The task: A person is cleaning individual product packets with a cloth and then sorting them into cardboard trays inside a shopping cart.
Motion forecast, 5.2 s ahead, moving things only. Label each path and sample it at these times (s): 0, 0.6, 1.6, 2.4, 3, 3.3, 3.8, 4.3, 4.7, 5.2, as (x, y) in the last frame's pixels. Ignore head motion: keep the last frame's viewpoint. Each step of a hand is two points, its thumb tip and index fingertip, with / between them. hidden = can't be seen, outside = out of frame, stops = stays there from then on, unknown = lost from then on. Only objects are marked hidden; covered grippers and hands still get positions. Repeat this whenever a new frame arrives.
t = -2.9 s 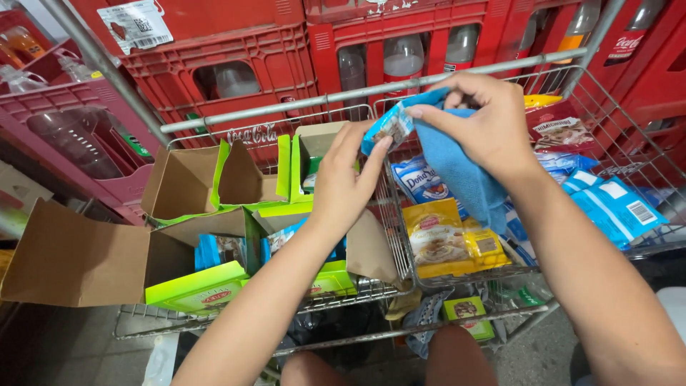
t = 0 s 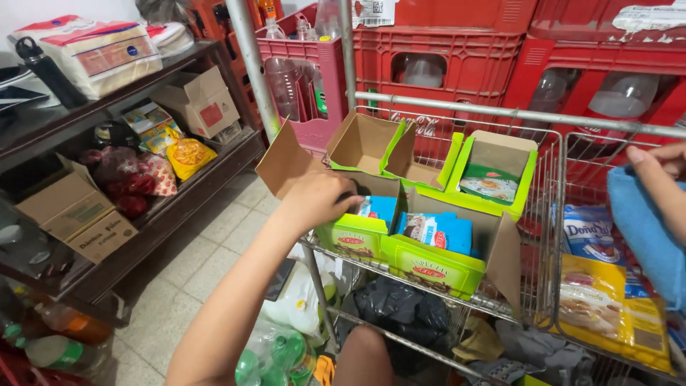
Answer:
blue cleaning cloth: (648, 231) (650, 235) outside outside outside outside (683, 260) (685, 236) (649, 245) (661, 208)
blue baking powder packet: (375, 210) (358, 206) stops
blue baking powder packet: outside outside outside outside outside outside (638, 165) (599, 167) (589, 163) (612, 127)
left hand: (363, 201)/(348, 204) (550, 189)/(535, 194) (633, 192)/(647, 170) (644, 210)/(661, 198) (641, 214)/(655, 202) (651, 229)/(642, 227) (597, 153)/(589, 158) (568, 144)/(565, 144) (563, 138)/(561, 142) (565, 120)/(535, 101)
right hand: (631, 152)/(643, 166) (636, 154)/(644, 160) outside outside outside outside (634, 187)/(675, 183) (612, 190)/(605, 169) (594, 197)/(616, 190) (632, 161)/(674, 161)

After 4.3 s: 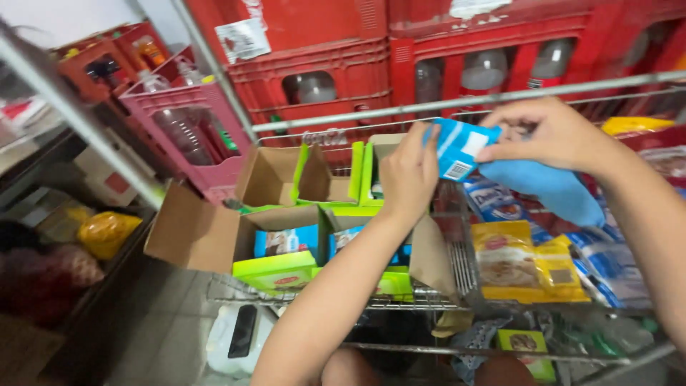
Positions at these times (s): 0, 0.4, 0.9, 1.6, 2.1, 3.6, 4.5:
blue cleaning cloth: (544, 187) (524, 201) (522, 167) (582, 139) (515, 158) (465, 150) (463, 160)
blue baking powder packet: (463, 149) (453, 148) (461, 111) (447, 123) (460, 147) (444, 163) (443, 186)
left hand: (434, 134)/(434, 134) (427, 131)/(428, 134) (418, 119)/(394, 104) (451, 129)/(456, 127) (453, 148)/(464, 159) (444, 152)/(459, 154) (447, 162)/(462, 161)
right hand: (483, 163)/(473, 145) (473, 172)/(488, 161) (489, 133)/(518, 125) (467, 162)/(495, 167) (512, 118)/(521, 125) (462, 148)/(459, 127) (462, 150)/(461, 132)

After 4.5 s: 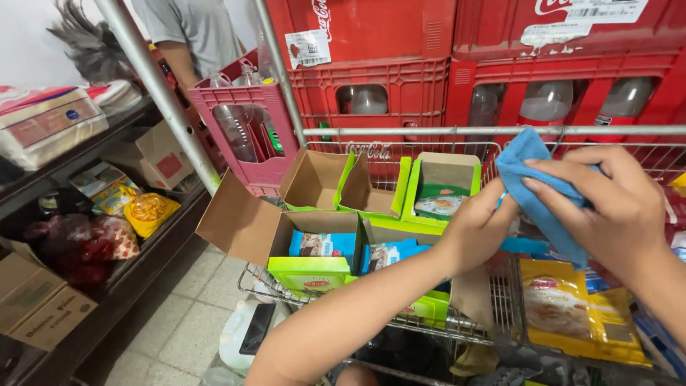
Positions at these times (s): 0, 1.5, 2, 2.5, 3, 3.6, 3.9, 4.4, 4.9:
blue cleaning cloth: (536, 191) (579, 170) (544, 195) (552, 185) (564, 182) (554, 188) (526, 208) (542, 207) (554, 192)
blue baking powder packet: (517, 214) (516, 171) (504, 169) (496, 161) (491, 157) (494, 160) (494, 157) (493, 160) (504, 164)
left hand: (518, 190)/(532, 192) (489, 170)/(508, 151) (485, 169)/(502, 147) (472, 165)/(485, 147) (460, 161)/(475, 151) (466, 162)/(477, 145) (468, 162)/(475, 142) (461, 160)/(474, 145) (478, 163)/(494, 150)
right hand: (536, 181)/(538, 162) (578, 140)/(587, 122) (531, 170)/(537, 158) (545, 162)/(557, 149) (551, 158)/(561, 144) (546, 160)/(556, 148) (504, 198)/(505, 179) (521, 196)/(529, 172) (538, 166)/(550, 153)

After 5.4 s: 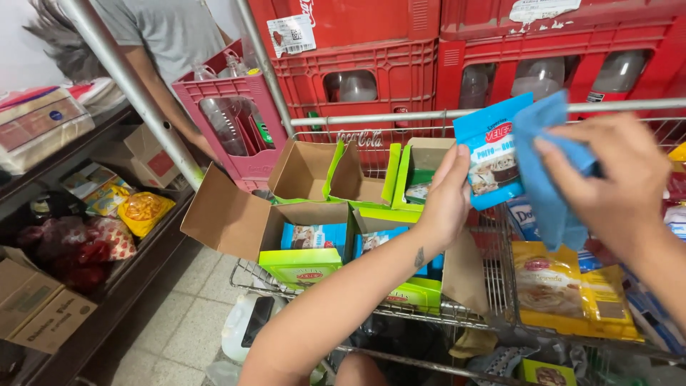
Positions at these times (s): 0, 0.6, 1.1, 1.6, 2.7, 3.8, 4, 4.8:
blue cleaning cloth: (550, 172) (513, 188) (565, 158) (530, 177) (560, 170) (544, 218) (550, 185) (553, 193)
blue baking powder packet: (494, 150) (507, 151) (506, 160) (501, 187) (511, 172) (497, 151) (508, 178) (483, 146)
left hand: (463, 151)/(477, 134) (473, 155)/(497, 147) (475, 156)/(493, 140) (496, 160)/(515, 145) (489, 159)/(511, 152) (474, 147)/(479, 134) (508, 164)/(515, 149) (454, 143)/(470, 134)
right hand: (540, 138)/(553, 130) (495, 191)/(496, 166) (562, 124)/(569, 111) (520, 166)/(515, 143) (542, 140)/(550, 121) (508, 197)/(502, 188) (533, 158)/(529, 145) (524, 173)/(528, 157)

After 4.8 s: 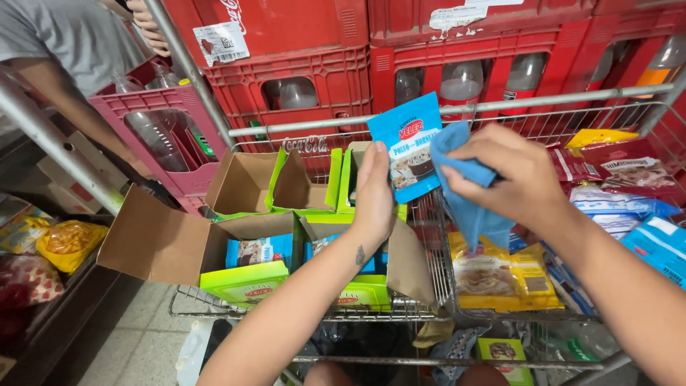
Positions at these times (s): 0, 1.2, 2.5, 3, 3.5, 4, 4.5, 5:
blue cleaning cloth: (467, 188) (457, 220) (468, 186) (482, 177) (468, 204) (485, 167) (483, 168) (455, 202)
blue baking powder packet: (409, 148) (435, 156) (418, 154) (436, 172) (414, 153) (436, 169) (435, 161) (451, 155)
left hand: (382, 147)/(397, 137) (408, 152)/(415, 140) (393, 151)/(410, 151) (416, 156)/(438, 151) (386, 145)/(404, 140) (414, 156)/(436, 148) (414, 155)/(432, 137) (424, 159)/(442, 139)
right hand: (442, 171)/(443, 156) (427, 204)/(420, 197) (439, 179)/(442, 164) (451, 147)/(462, 132) (435, 192)/(432, 180) (463, 136)/(476, 124) (464, 132)/(476, 123) (430, 184)/(428, 169)

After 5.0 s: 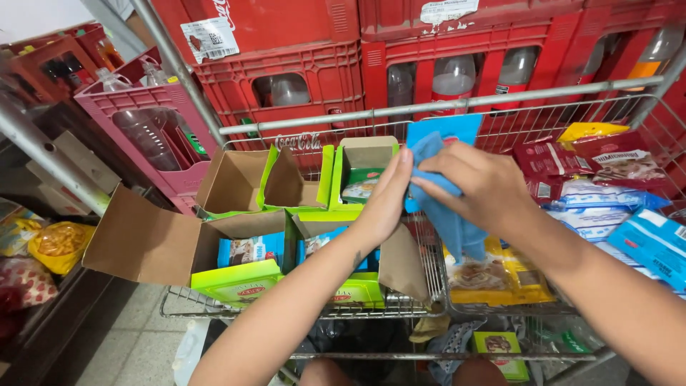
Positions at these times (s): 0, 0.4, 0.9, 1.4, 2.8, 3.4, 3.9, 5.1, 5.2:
blue cleaning cloth: (445, 198) (469, 165) (444, 199) (464, 173) (450, 186) (494, 152) (506, 214) (484, 181) (480, 165)
blue baking powder packet: (441, 150) (419, 153) (442, 156) (410, 144) (427, 189) (426, 158) (434, 190) (428, 155) (426, 152)
left hand: (413, 155)/(431, 135) (402, 155)/(415, 132) (416, 150)/(433, 141) (383, 147)/(402, 130) (420, 163)/(443, 152) (393, 149)/(413, 140) (421, 157)/(435, 157) (417, 164)/(431, 157) (416, 159)/(430, 152)
right hand: (420, 180)/(417, 165) (453, 125)/(463, 117) (418, 177)/(419, 165) (448, 136)/(456, 130) (433, 158)/(436, 149) (485, 98)/(500, 94) (452, 165)/(436, 138) (452, 136)/(452, 115) (458, 130)/(466, 102)

